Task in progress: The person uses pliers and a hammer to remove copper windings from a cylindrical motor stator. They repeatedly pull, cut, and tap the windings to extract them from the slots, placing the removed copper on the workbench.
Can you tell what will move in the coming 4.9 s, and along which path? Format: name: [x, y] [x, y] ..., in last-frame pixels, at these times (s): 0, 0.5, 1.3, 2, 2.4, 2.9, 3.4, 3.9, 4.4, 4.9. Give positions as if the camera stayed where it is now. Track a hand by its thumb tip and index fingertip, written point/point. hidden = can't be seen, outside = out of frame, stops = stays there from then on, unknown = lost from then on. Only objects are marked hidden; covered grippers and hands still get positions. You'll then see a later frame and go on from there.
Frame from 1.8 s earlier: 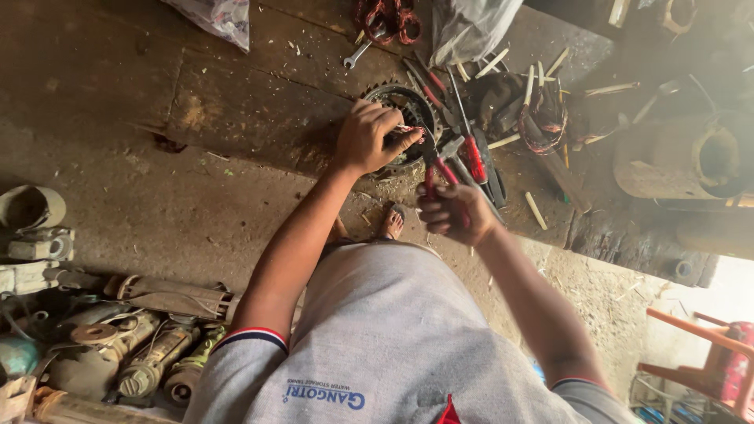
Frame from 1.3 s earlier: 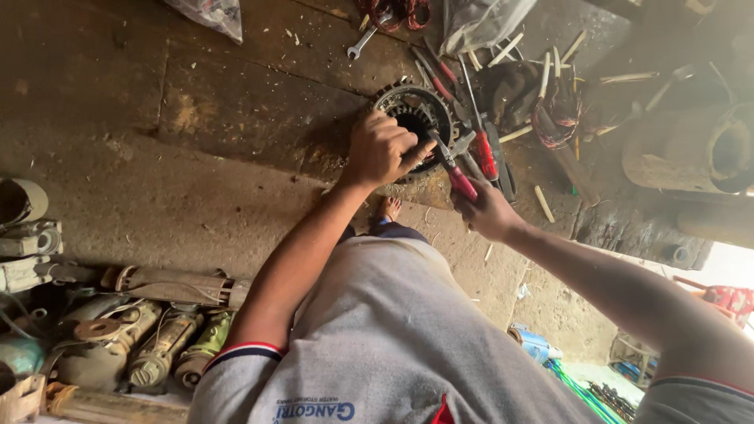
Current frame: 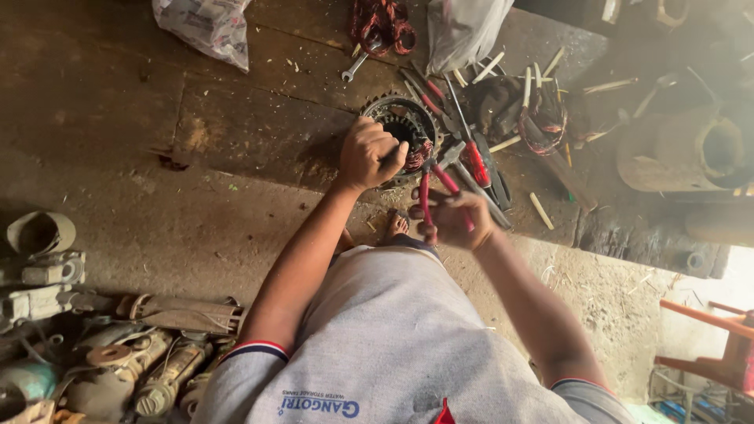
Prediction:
cylindrical ribbed motor stator: [398, 135] [388, 133] [383, 135] [385, 142] [385, 142] [391, 142] [388, 142] stops
red-handled pliers: [432, 177] [419, 177] [423, 179] [433, 188] [424, 190] [417, 189] [417, 175] [425, 179] [499, 234] [520, 252]
bundle of copper windings: [419, 153] [403, 147] [395, 145] [398, 148] [398, 148] [398, 148] [388, 143] [400, 134] [569, 127] [557, 110]
left hand: [407, 145]/[385, 158] [387, 137]/[364, 157] [372, 127]/[355, 146] [373, 129]/[356, 153] [373, 129]/[358, 154] [379, 129]/[362, 150] [365, 128]/[357, 149] [395, 132]/[381, 157] [561, 162]/[555, 145] [553, 132]/[569, 111]
right hand: [452, 200]/[419, 192] [425, 209]/[405, 194] [442, 210]/[423, 208] [458, 227]/[404, 215] [455, 231]/[399, 220] [448, 228]/[399, 199] [428, 209]/[412, 199] [455, 221]/[430, 204] [512, 264]/[502, 256] [530, 280]/[526, 264]

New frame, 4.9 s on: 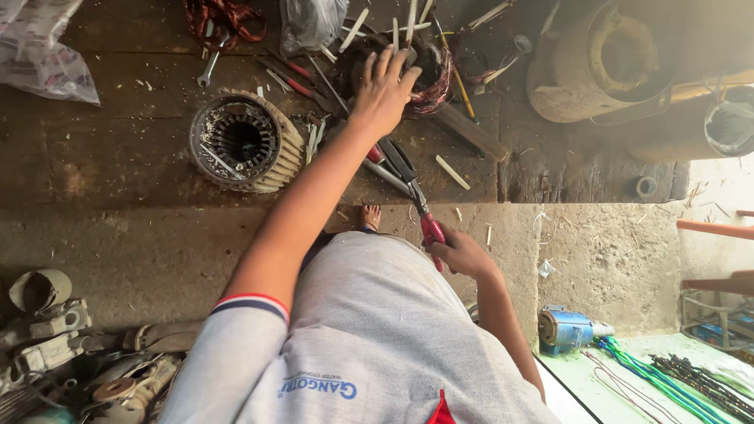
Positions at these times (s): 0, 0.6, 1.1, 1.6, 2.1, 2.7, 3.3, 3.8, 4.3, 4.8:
cylindrical ribbed motor stator: [244, 141] [244, 141] [244, 141] [244, 141] [260, 148] [239, 141] [227, 139] [239, 139] [233, 139] [240, 137]
red-handled pliers: [426, 219] [435, 150] [420, 143] stops
metal hammer: [385, 175] [385, 175] [385, 175] [361, 163] [382, 182] [349, 91] [315, 115] [337, 117] [354, 149] [323, 122]
left hand: [408, 94]/[414, 68] [221, 224]/[220, 216] [209, 256]/[210, 248] [196, 228]/[195, 220] [242, 132]/[232, 119] [186, 118]/[181, 112] [180, 119]/[177, 112] [222, 115]/[211, 116] [187, 98]/[175, 90] [186, 106]/[171, 91]
right hand: [430, 245]/[431, 230] [434, 163]/[448, 138] [366, 179]/[365, 157] [344, 184]/[357, 167] [356, 207]/[355, 180] [305, 144]/[299, 107] [286, 153]/[266, 126] [300, 158]/[291, 129] [321, 184]/[316, 157] [292, 163]/[275, 137]

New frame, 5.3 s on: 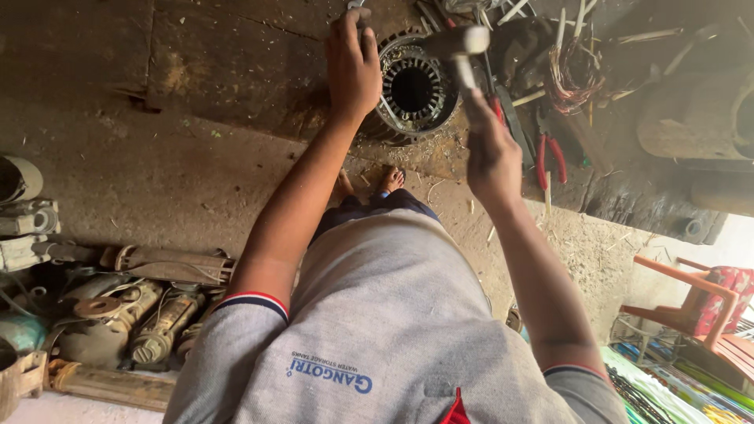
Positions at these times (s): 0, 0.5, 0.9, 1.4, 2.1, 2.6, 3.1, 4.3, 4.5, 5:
metal hammer: [468, 80] [438, 79] [453, 73] [418, 102] [424, 86] [486, 85] [455, 139] [457, 121] [426, 115] [449, 133]
right hand: [479, 126]/[475, 88] [460, 123]/[452, 93] [468, 126]/[459, 90] [457, 143]/[444, 106] [457, 139]/[446, 103] [489, 142]/[492, 101] [478, 186]/[476, 154] [468, 170]/[466, 136] [455, 171]/[448, 145] [467, 175]/[462, 144]

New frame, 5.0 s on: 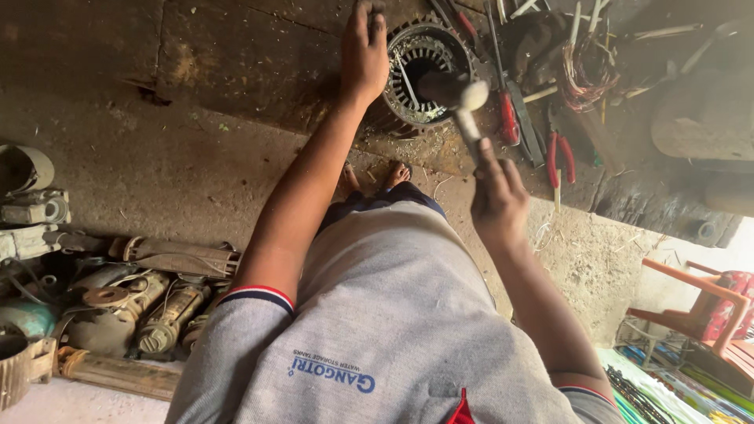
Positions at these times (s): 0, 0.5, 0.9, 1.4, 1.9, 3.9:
cylindrical ribbed motor stator: [423, 75] [423, 79] [429, 88] [414, 93] [412, 91] [382, 46]
metal hammer: [468, 127] [474, 121] [511, 97] [477, 103] [577, 140] [557, 207]
left hand: [379, 21]/[380, 12] [382, 20]/[377, 6] [403, 94]/[394, 70] [452, 156]/[434, 123] [451, 129]/[430, 95] [394, 6]/outside
right hand: [485, 170]/[481, 138] [492, 174]/[490, 143] [519, 153]/[521, 116] [503, 141]/[502, 112] [589, 186]/[587, 161] [555, 244]/[565, 223]

